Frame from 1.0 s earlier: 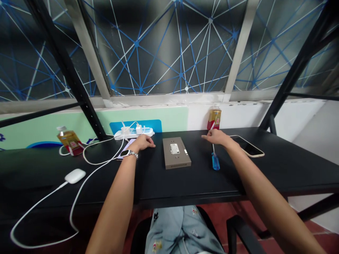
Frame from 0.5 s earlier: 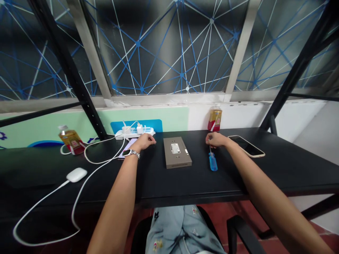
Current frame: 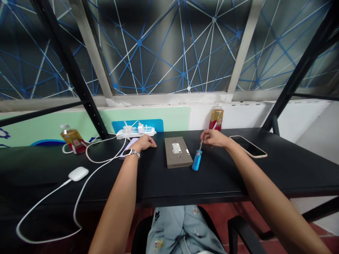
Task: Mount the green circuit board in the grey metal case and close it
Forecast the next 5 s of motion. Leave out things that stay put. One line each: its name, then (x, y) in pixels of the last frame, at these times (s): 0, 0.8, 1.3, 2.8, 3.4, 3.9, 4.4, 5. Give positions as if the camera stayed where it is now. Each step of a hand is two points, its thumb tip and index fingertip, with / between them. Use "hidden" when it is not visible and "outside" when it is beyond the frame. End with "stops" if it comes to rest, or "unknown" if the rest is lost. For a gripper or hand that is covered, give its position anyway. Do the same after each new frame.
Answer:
blue-handled screwdriver: (199, 155) (228, 129) (224, 137) (220, 139) (225, 131) (225, 135) (225, 136) (224, 139)
left hand: (156, 146)/(156, 147) (155, 147)/(155, 147) (157, 146)/(156, 145) (161, 143)/(159, 143) (180, 137)/(180, 137) (183, 136)/(182, 136) stops
right hand: (203, 143)/(202, 140) (199, 124)/(197, 136) (196, 124)/(193, 140) (194, 126)/(191, 142) (196, 124)/(189, 139) (196, 124)/(188, 139) (194, 125)/(187, 139) (193, 127)/(185, 139)

